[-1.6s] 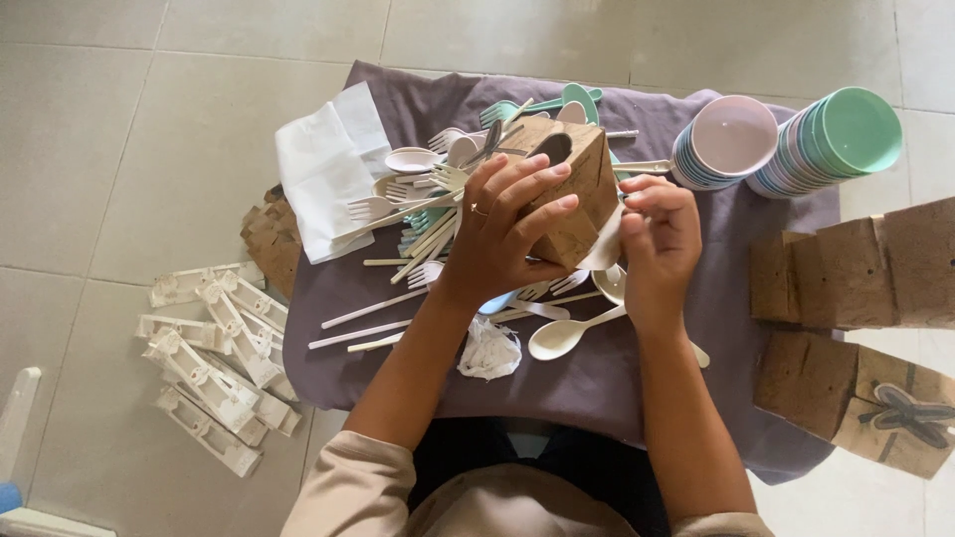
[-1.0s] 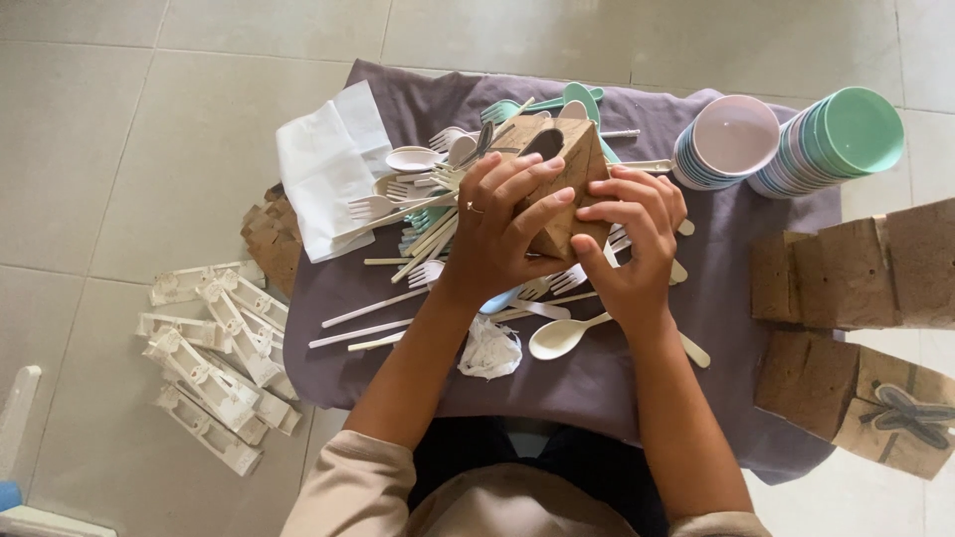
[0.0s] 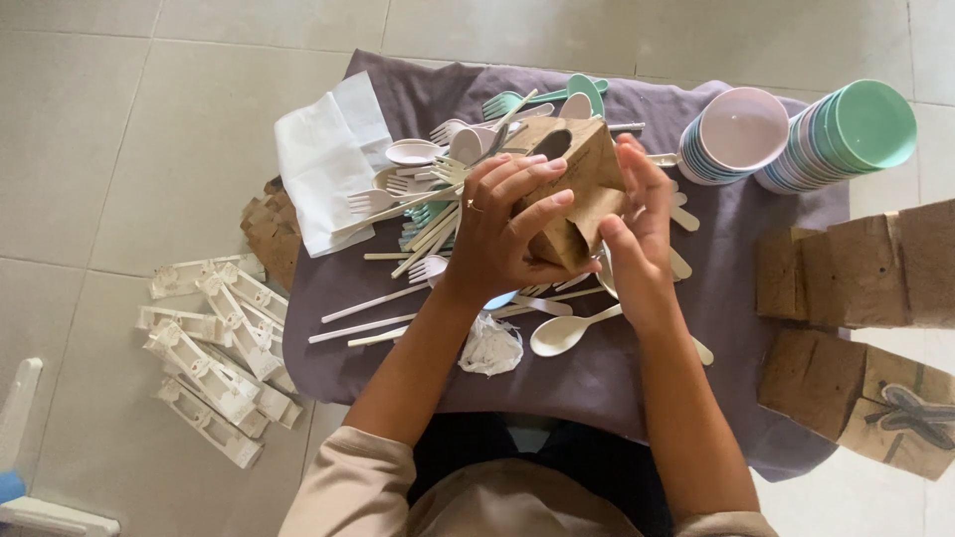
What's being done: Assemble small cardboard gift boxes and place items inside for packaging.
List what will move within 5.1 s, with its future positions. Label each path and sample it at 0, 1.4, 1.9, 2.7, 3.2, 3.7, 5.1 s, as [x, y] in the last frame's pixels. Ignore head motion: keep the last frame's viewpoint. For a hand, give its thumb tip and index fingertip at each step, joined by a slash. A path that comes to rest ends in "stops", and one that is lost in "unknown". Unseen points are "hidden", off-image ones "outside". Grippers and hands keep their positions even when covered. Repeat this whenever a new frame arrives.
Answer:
brown cardboard gift box with bow: [564, 182] [654, 153] [576, 185] [590, 162] [584, 202] [577, 223] [550, 139]
small pink plastic cup: [743, 128] [743, 128] [743, 128] [743, 128] [743, 128] [743, 128] [770, 113]
left hand: [600, 259]/[579, 201] [523, 209]/[537, 140] [562, 206]/[533, 118] [530, 185]/[520, 109] [527, 198]/[563, 176] [525, 202]/[569, 227] [486, 141]/[560, 147]
right hand: [612, 216]/[625, 159] [620, 234]/[745, 181] [695, 260]/[663, 151] [689, 180]/[690, 148] [628, 195]/[628, 174] [624, 188]/[618, 162] [720, 159]/[721, 157]

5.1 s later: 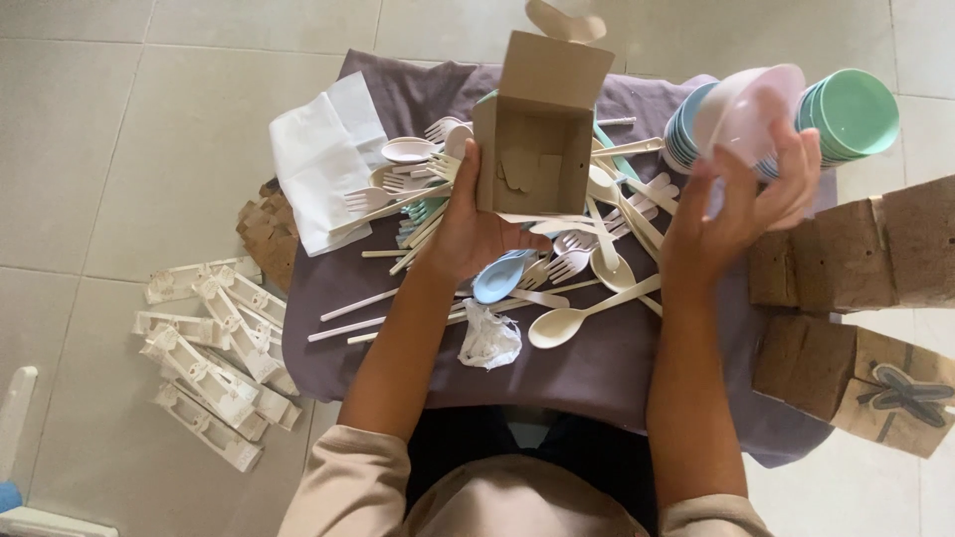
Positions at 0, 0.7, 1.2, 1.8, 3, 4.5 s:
brown cardboard gift box with bow: [537, 142] [529, 118] [546, 146] [552, 149] [575, 143] [541, 182]
small pink plastic cup: [749, 113] [522, 157] [526, 173] hidden hidden hidden
left hand: [474, 146]/[548, 150] [448, 139]/[542, 152] [462, 149]/[550, 154] [532, 187]/[524, 139] [550, 203]/[513, 118] [553, 201]/[536, 135]
right hand: [704, 159]/[705, 157] [632, 197]/[628, 164] [559, 220]/[559, 184] [577, 211]/[573, 184] [622, 193]/[668, 164] [564, 210]/[570, 181]

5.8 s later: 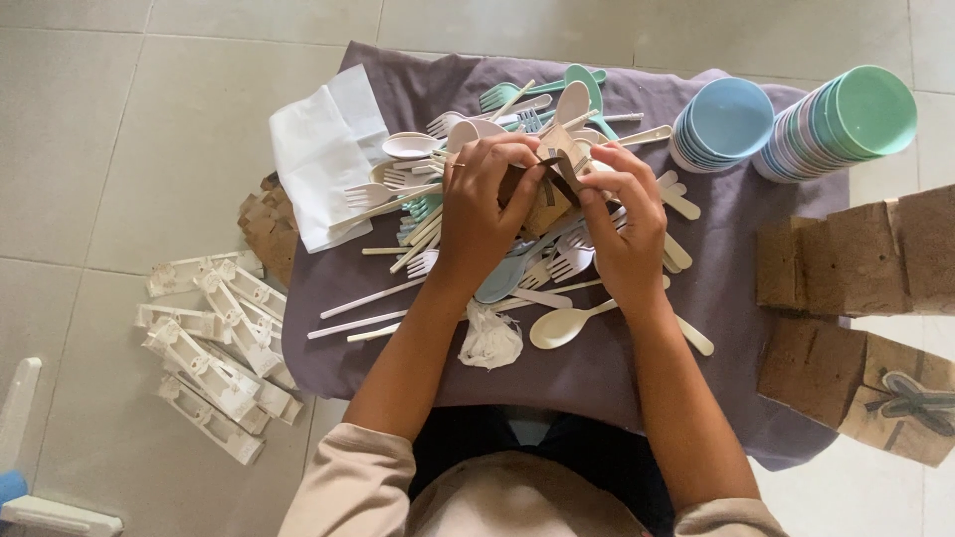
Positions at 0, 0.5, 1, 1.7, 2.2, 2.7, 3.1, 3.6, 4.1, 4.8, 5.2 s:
brown cardboard gift box with bow: [549, 182] [547, 183] [545, 178] [551, 184] [549, 184] [546, 181] [539, 168] [557, 162] [569, 181] [558, 175] [567, 186]
left hand: [546, 169]/[538, 161] [542, 166]/[534, 154] [553, 178]/[532, 177] [544, 175]/[534, 168] [545, 175]/[536, 168] [529, 166]/[521, 163] [504, 157]/[498, 160] [514, 176]/[494, 116] [536, 219]/[532, 107] [544, 188]/[522, 107] [553, 191]/[534, 118]
right hand: [585, 187]/[579, 178] [588, 186]/[583, 178] [572, 199]/[564, 190] [577, 193]/[588, 211] [569, 203]/[587, 200] [530, 240]/[594, 159] [514, 242]/[607, 150] [545, 233]/[660, 145] [591, 230]/[637, 134] [583, 243]/[642, 131] [591, 209]/[641, 131]

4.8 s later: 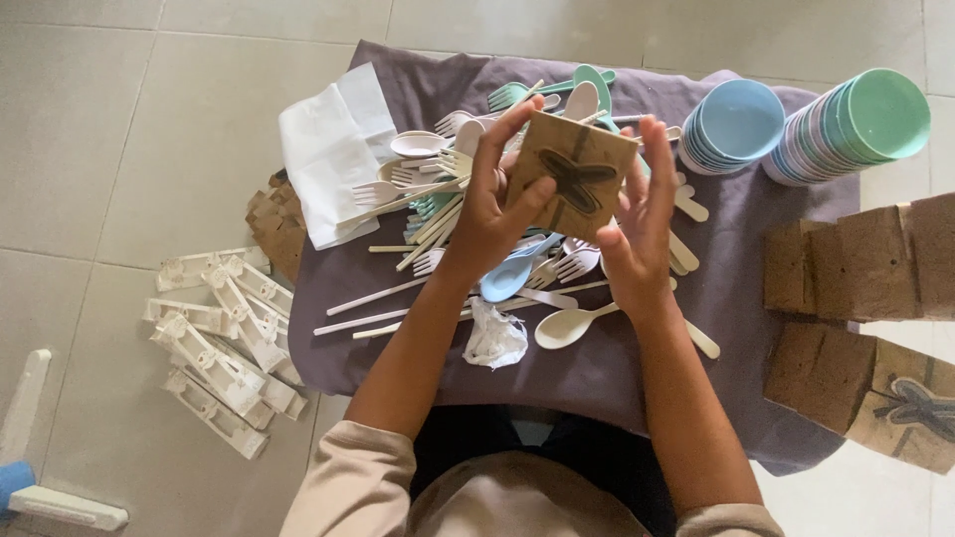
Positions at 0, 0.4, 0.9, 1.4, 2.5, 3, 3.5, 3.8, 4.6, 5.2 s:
brown cardboard gift box with bow: [570, 176] [579, 187] [581, 186] [579, 179] [754, 404] outside stops
brown cardboard gift box with bow: [276, 225] [276, 225] [276, 225] [276, 225] [276, 225] [276, 225] [276, 225] [276, 225] [276, 225] [303, 54]
left hand: [555, 189]/[534, 108] [564, 192]/[546, 118] [569, 238]/[535, 108] [556, 180]/[541, 102] [460, 114]/[444, 56] [480, 120]/[461, 61] [679, 173]/[682, 85] [377, 148]/[347, 72] [398, 129]/[373, 115] [252, 110]/[225, 79]
right hand: [594, 245]/[655, 132] [602, 210]/[653, 132] [597, 194]/[633, 128] [615, 200]/[638, 124] unknown

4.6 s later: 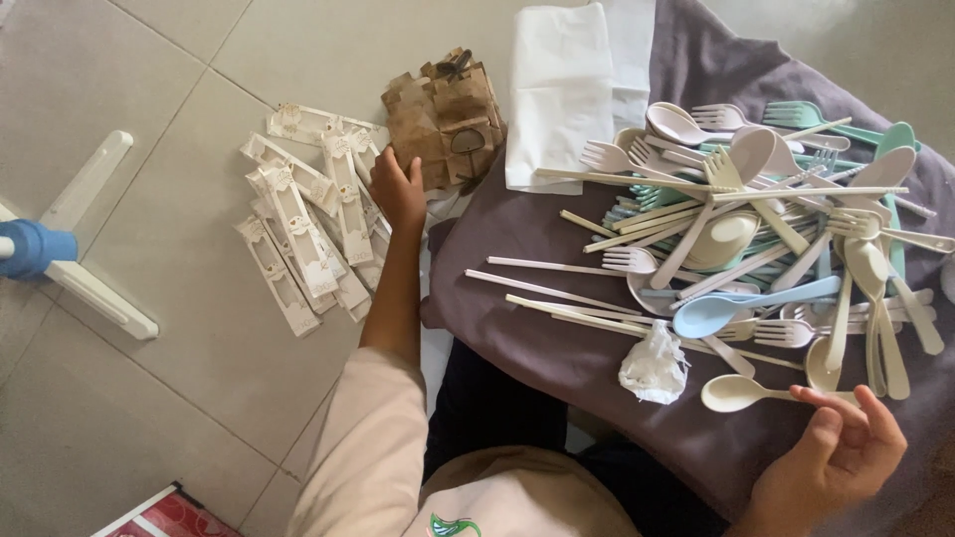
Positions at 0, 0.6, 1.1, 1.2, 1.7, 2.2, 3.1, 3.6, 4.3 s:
brown cardboard gift box with bow: [445, 122] [360, 100] [613, 194] [626, 182] [624, 151] [623, 151] [566, 203] [591, 207] [569, 218]
left hand: [415, 158]/[391, 147] [320, 151]/[291, 124] [547, 241]/[500, 174] [561, 259]/[507, 175] [534, 238]/[515, 177] [543, 245]/[525, 208] [554, 260]/[529, 226] [576, 268]/[554, 226] [568, 280]/[517, 182]
right hand: [829, 415]/[861, 395] [824, 390]/[866, 370] [669, 248]/[696, 216] [675, 238]/[698, 209] [678, 216]/[693, 187] [669, 226]/[681, 196] [566, 273]/[692, 206] [649, 244]/[657, 216] [621, 265]/[656, 224]

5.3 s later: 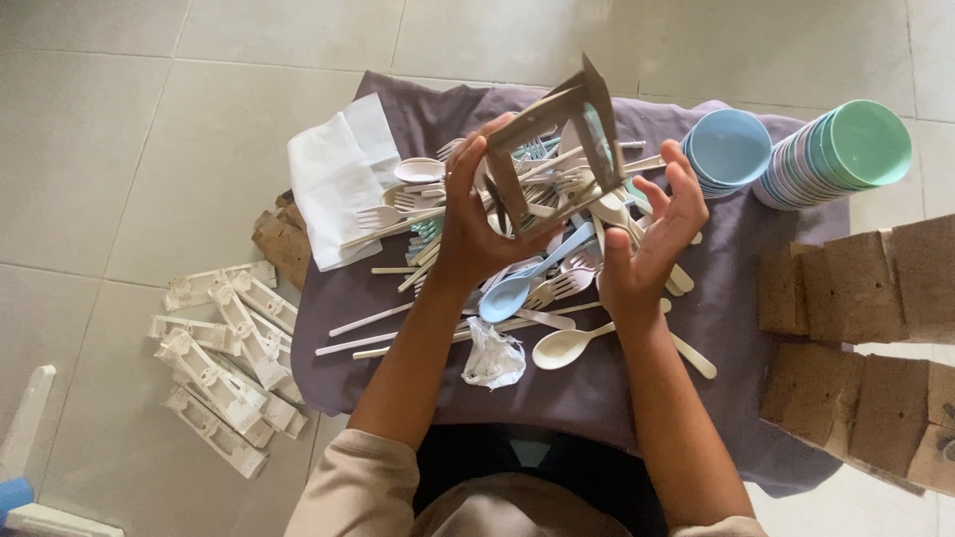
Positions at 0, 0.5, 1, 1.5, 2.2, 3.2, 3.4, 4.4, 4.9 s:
brown cardboard gift box with bow: [555, 152] [601, 167] [622, 169] [578, 162] [590, 184] [618, 180] [588, 203] [624, 171] [574, 148]
left hand: [567, 233]/[484, 140] [556, 227]/[505, 131] [563, 221]/[538, 183] [575, 222]/[508, 185] [583, 238]/[545, 199] [611, 267]/[574, 237] [584, 279]/[519, 229] [598, 278]/[593, 195] [584, 245]/[521, 148]
right hand: [607, 245]/[672, 170] [575, 233]/[703, 163] [592, 210]/[721, 198] [565, 220]/[671, 174] [640, 239]/[630, 184] [630, 214]/[694, 213] [612, 258]/[701, 191] [590, 243]/[736, 194] [590, 243]/[678, 159]

